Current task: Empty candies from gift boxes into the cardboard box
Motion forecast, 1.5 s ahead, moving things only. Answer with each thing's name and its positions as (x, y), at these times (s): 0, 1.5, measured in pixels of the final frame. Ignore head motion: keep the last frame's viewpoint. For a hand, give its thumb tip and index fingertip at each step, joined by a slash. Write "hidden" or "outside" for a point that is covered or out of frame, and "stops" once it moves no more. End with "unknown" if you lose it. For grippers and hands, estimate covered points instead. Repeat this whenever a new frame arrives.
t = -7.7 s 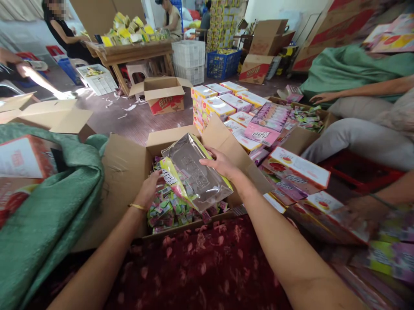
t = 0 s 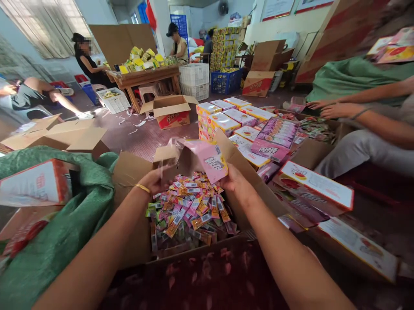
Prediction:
pink and orange grapefruit gift box: (195, 161) outside
left hand: (170, 166)/(176, 171) outside
right hand: (217, 162)/(214, 163) (50, 256)/(73, 236)

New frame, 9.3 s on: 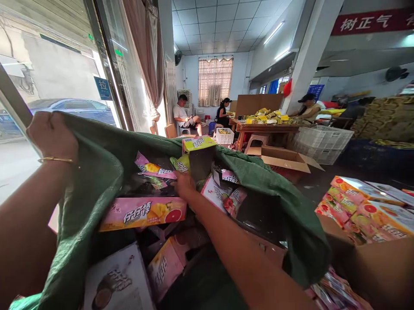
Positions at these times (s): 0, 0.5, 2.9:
yellow-green gift box with clear window: (199, 156) (190, 162) (195, 160)
large green woven sack: (184, 220) (181, 235) (193, 240)
left hand: (59, 111)/(67, 123) (75, 125)/(76, 142) (107, 289)/(107, 296)
right hand: (171, 184)/(173, 175) (190, 161)/(196, 143) (165, 235)/(163, 213)

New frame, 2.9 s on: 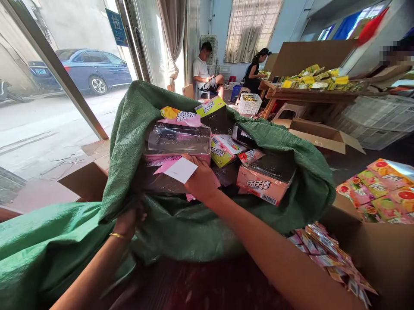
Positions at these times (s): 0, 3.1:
right hand: (182, 173)/(181, 156) outside

